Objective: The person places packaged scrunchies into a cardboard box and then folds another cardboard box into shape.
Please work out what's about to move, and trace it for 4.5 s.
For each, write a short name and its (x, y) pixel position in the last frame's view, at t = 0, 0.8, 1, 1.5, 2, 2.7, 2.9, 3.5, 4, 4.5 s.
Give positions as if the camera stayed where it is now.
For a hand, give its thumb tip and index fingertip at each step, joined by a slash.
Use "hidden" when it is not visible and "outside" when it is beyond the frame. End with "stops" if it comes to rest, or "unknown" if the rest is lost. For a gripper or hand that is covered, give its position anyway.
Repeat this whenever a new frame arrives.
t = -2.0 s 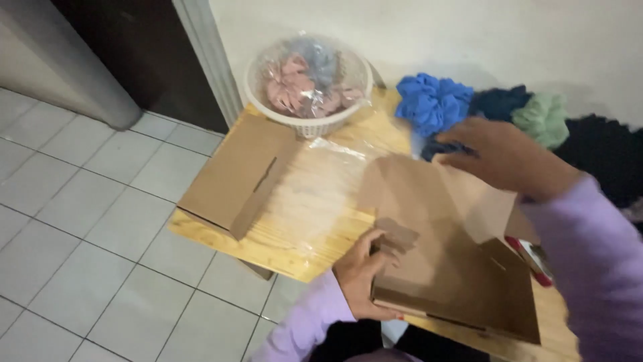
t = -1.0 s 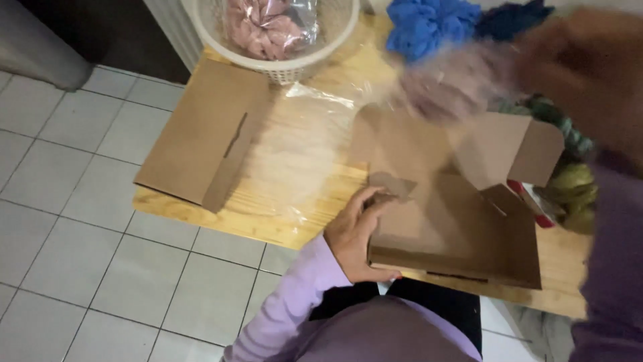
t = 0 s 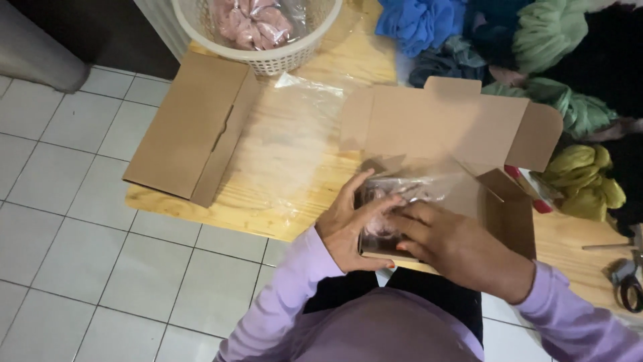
brown cardboard mailer box: (449, 183) (391, 178) (385, 176) (384, 172) (446, 184) (457, 188) (458, 186) (458, 186) (457, 184) (455, 190)
bagged pink scrunchie: (397, 213) (389, 213) (364, 219) (385, 208) (401, 211) (409, 220) stops
bagged pink scrunchie: (253, 22) (253, 22) (243, 10) outside (513, 163) (457, 225) (468, 224) (453, 223) (471, 227) (472, 232)
left hand: (390, 267)/(393, 198) (382, 268)/(377, 213) (377, 254)/(370, 214) (378, 267)/(381, 214) (388, 264)/(388, 212) (396, 276)/(397, 217) (393, 275)/(398, 216) (382, 224)/(393, 173) (379, 222)/(397, 186) (385, 197)/(377, 175)
right hand: (403, 249)/(386, 220) (302, 7)/outside (253, 9)/outside outside (525, 162)/(569, 153) (461, 236)/(476, 192) (478, 244)/(495, 178) (457, 243)/(459, 202) (501, 211)/(505, 178) (492, 198)/(543, 167)

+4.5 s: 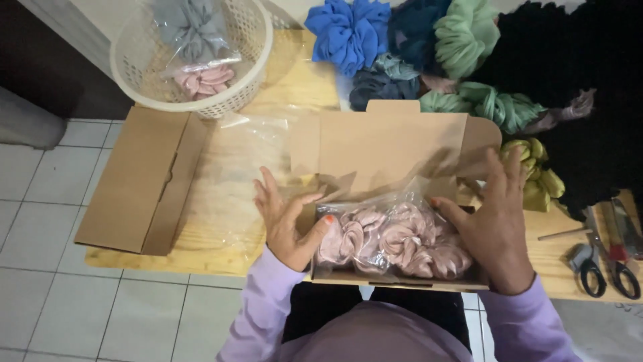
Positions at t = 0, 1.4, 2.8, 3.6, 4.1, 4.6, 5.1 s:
brown cardboard mailer box: (397, 201) (399, 222) (398, 233) (398, 220) (395, 227) (400, 243) (398, 233)
bagged pink scrunchie: (352, 238) (346, 237) (352, 269) (353, 278) (354, 284) (356, 283) hidden
bagged pink scrunchie: (422, 239) (420, 239) (426, 248) (434, 256) (436, 251) (441, 251) (452, 269)
left hand: (330, 219)/(321, 197) (320, 220)/(305, 178) (400, 234)/(435, 191) (398, 225)/(444, 218) (409, 235)/(440, 212) (409, 241)/(432, 223) (431, 257)/(466, 252)
right hand: (435, 203)/(475, 167) (496, 194)/(506, 177) (463, 211)/(493, 173) (500, 194)/(502, 154) (495, 206)/(494, 168) (487, 241)/(495, 220) (490, 245)/(496, 230)

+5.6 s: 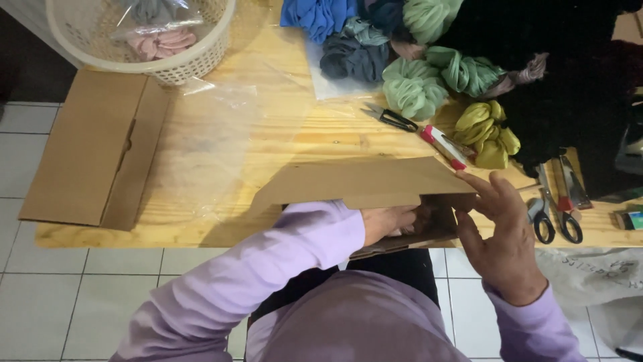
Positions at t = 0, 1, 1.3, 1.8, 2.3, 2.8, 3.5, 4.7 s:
brown cardboard mailer box: (370, 199) (369, 210) (366, 211) (343, 224) (364, 221) (369, 221) (371, 215) (391, 209)
left hand: (398, 220)/(403, 216) (307, 264)/(303, 257) (273, 237)/(257, 219) (285, 219)/(264, 197) (289, 218)/(265, 184) (287, 217)/(276, 188) (292, 203)/(290, 172) (295, 189)/(299, 159)
right hand: (461, 212)/(481, 179) (453, 239)/(459, 207) (458, 225)/(452, 208) (319, 244)/(290, 188) (313, 209)/(269, 199) (304, 193)/(291, 193) (302, 170)/(283, 187) (358, 239)/(339, 196)

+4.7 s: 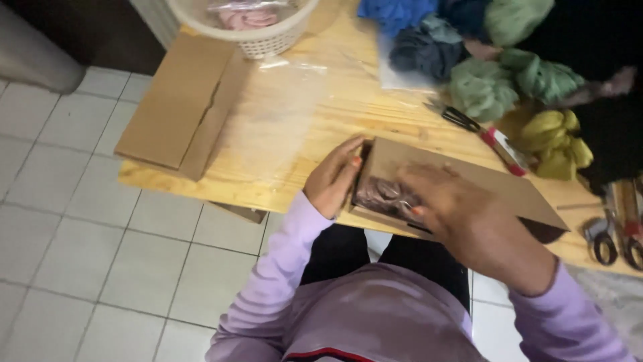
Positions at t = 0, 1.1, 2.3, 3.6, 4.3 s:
brown cardboard mailer box: (452, 193) (446, 168) (437, 179) (442, 177) (443, 177)
left hand: (358, 163)/(361, 138) (369, 180)/(365, 134) (381, 207)/(368, 145) (375, 206)/(371, 195) (373, 205)/(376, 193)
right hand: (416, 215)/(405, 171) (503, 198)/(507, 156) (459, 214)/(458, 203) (454, 212)/(458, 203) (453, 212)/(457, 205)

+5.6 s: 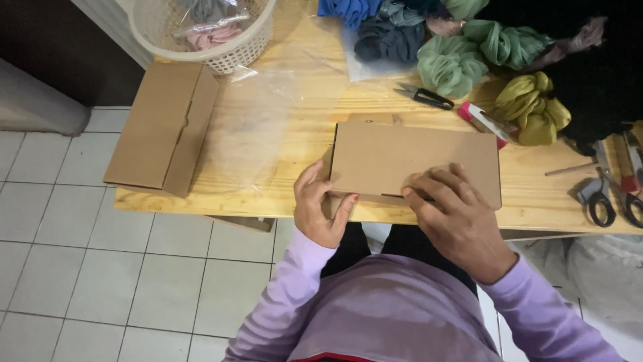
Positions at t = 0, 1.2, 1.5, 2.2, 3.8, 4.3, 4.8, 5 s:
brown cardboard mailer box: (414, 165) (420, 162) (421, 148) (132, 128) stops
left hand: (354, 193)/(335, 185) (343, 173)/(338, 146) (324, 169)/(305, 147) (69, 190)/(42, 184) (358, 173)/(329, 134) unknown
right hand: (410, 203)/(403, 191) (486, 187)/(503, 151) (490, 168)/(507, 119) (443, 148)/(451, 118) outside outside outside outside

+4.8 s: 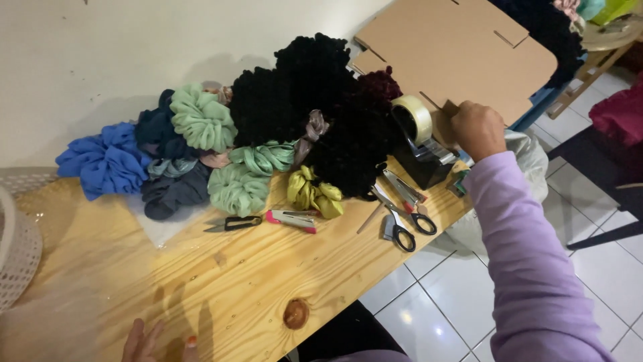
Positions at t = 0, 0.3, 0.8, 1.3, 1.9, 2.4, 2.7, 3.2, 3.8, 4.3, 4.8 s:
flat die-cut cardboard box blank: (457, 55) (463, 44) (435, 65) (372, 112) (90, 325) (193, 289) (200, 283) (204, 287) (205, 302) (216, 322) (226, 325)
left hand: (193, 338)/(160, 325) (194, 336)/(162, 322) (190, 343)/(158, 325) outside/(91, 330) outside outside/(129, 351) (118, 359)/(115, 336) (111, 347)/(98, 324) (116, 356)/(90, 346) (109, 351)/(109, 306) (194, 326)/(163, 298)
right hand: (460, 113)/(465, 123) (493, 85)/(495, 90) unknown

